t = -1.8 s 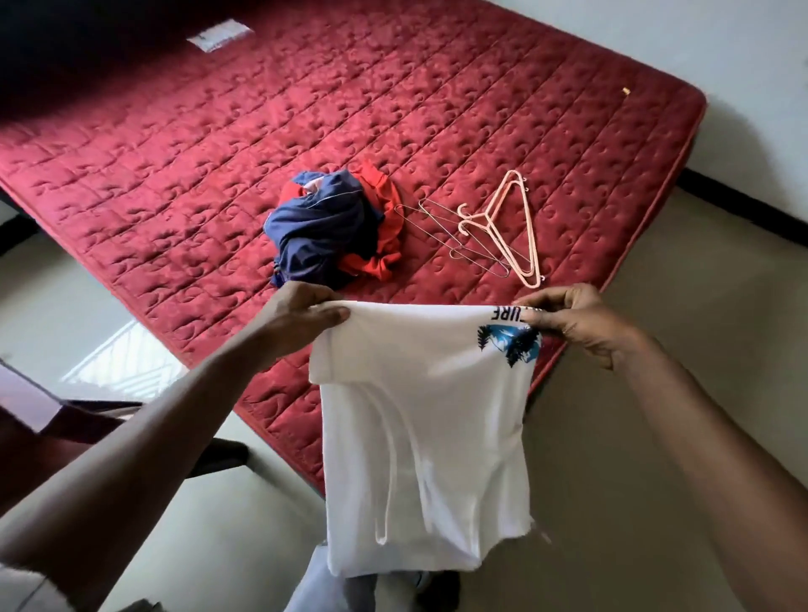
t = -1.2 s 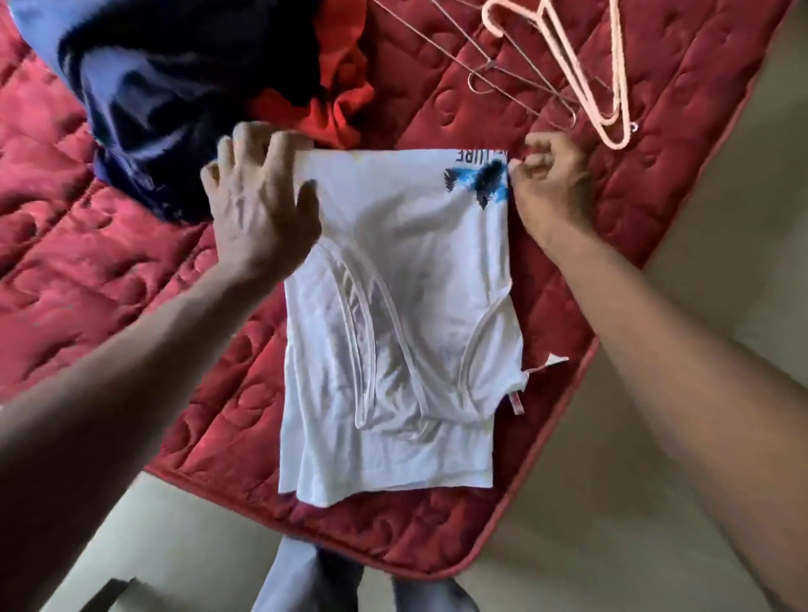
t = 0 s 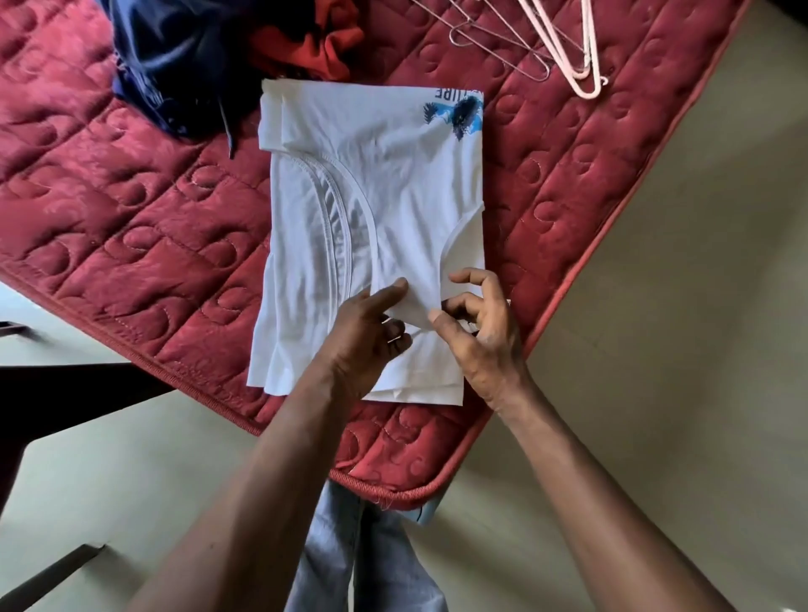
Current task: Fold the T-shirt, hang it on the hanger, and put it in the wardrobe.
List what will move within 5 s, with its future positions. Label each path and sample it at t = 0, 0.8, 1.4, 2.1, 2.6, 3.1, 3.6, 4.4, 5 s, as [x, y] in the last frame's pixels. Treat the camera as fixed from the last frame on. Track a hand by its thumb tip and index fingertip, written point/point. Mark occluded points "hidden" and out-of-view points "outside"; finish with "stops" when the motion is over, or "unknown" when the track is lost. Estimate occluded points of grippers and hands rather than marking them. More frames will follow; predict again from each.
left hand: [410, 285]/[403, 293] [351, 276]/[343, 281] [346, 329]/[314, 299] [425, 220]/[445, 187] [417, 256]/[409, 229] [361, 317]/[342, 329] [337, 369]/[311, 334] [328, 387]/[319, 381] [329, 279]/[291, 274]
right hand: [432, 313]/[450, 282] [493, 301]/[489, 293] [460, 351]/[464, 337] [463, 232]/[473, 235] [469, 266]/[474, 268] [454, 314]/[460, 327] [447, 365]/[456, 369] [460, 389]/[473, 388] [456, 334]/[491, 319]

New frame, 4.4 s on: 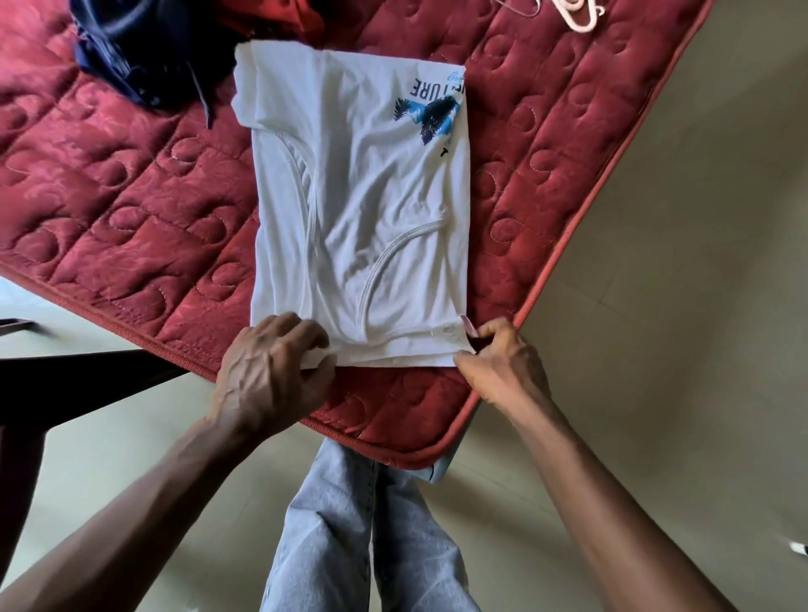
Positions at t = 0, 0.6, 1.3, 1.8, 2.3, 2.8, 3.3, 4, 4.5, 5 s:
white printed sleeveless T-shirt: [357, 208] [363, 219] [366, 238] [365, 218] [365, 218] [365, 218] [362, 235] [361, 257] [364, 262] [363, 269]
peach plastic hanger: [573, 4] [573, 4] [573, 4] outside outside [392, 48] [368, 88] [376, 131] stops
left hand: [329, 354]/[320, 349] [321, 245]/[282, 244] [262, 67]/[239, 48] [395, 94]/[381, 38] [396, 93]/[382, 39] [366, 74]/[359, 37] [393, 79]/[389, 61] [298, 178]/[320, 155] [285, 236]/[301, 221] [318, 222]/[316, 212]
right hand: [461, 348]/[475, 347] [454, 292]/[489, 276] [356, 139]/[416, 83] outside outside [501, 54]/[488, 64] [473, 65]/[476, 67] [426, 196]/[425, 172] [442, 244]/[448, 189] [434, 208]/[423, 182]

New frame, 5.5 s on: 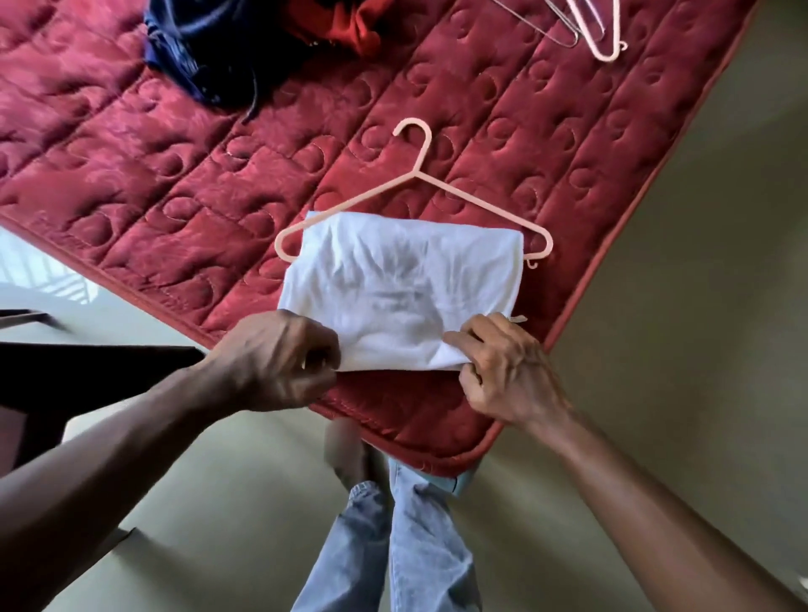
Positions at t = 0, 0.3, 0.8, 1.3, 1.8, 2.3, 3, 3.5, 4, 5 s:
white printed sleeveless T-shirt: [404, 290] [397, 295] [420, 289] [291, 240] hidden hidden hidden hidden hidden hidden
peach plastic hanger: [415, 202] [415, 198] [407, 161] [55, 37] hidden hidden hidden hidden hidden hidden
left hand: [328, 369]/[334, 361] [311, 221]/[288, 224] [411, 256]/[393, 200] [146, 317]/[57, 288] unknown
right hand: [467, 364]/[450, 340] [494, 248]/[501, 231] [478, 146]/[491, 159] outside/[398, 59] unknown

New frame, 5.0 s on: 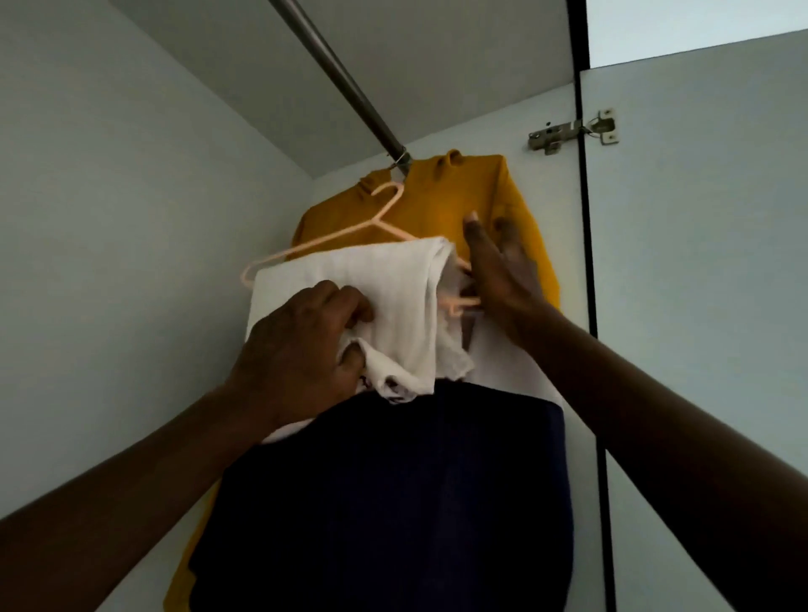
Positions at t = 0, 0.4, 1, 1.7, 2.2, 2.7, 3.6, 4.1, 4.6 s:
white printed sleeveless T-shirt: [372, 309] outside outside outside outside outside [409, 335] [393, 276] [374, 273]
peach plastic hanger: [369, 237] outside outside outside outside [230, 466] [418, 177] [380, 171] [408, 184]
left hand: [353, 345]/[363, 320] [396, 543]/[358, 503] outside outside outside [217, 395]/[237, 403] [454, 234]/[429, 244] [415, 231]/[396, 200] [422, 271]/[404, 243]
right hand: [468, 211]/[490, 218] [385, 447]/[409, 417] outside outside outside [381, 489]/[416, 473] [496, 184]/[507, 192] [438, 156]/[446, 146] [502, 213]/[530, 162]

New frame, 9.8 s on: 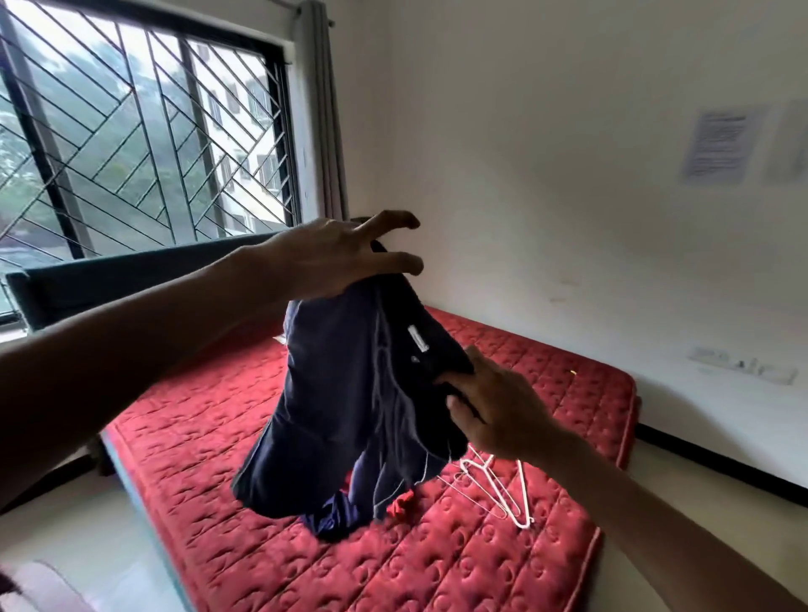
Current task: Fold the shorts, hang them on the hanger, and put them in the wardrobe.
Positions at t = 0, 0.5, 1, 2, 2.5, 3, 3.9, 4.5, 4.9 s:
navy drawstring shorts: [360, 391] [400, 409] [398, 426] [424, 488] [400, 559] [413, 583] [472, 554] [413, 541] [440, 503]
left hand: [339, 264]/[406, 265] [316, 280]/[381, 284] [286, 301]/[314, 296] [344, 376]/[346, 393] [413, 490]/[406, 478] [417, 533]/[416, 516] [439, 468]/[450, 419] [440, 453]/[434, 407] [394, 558]/outside
right hand: [443, 404]/[435, 385] [513, 349]/[497, 346] [493, 334]/[496, 331] [521, 385]/[510, 379] [422, 487]/[418, 479] [423, 524]/[412, 519] [543, 438]/[526, 421] [450, 441]/[445, 440] [445, 381]/[457, 407]

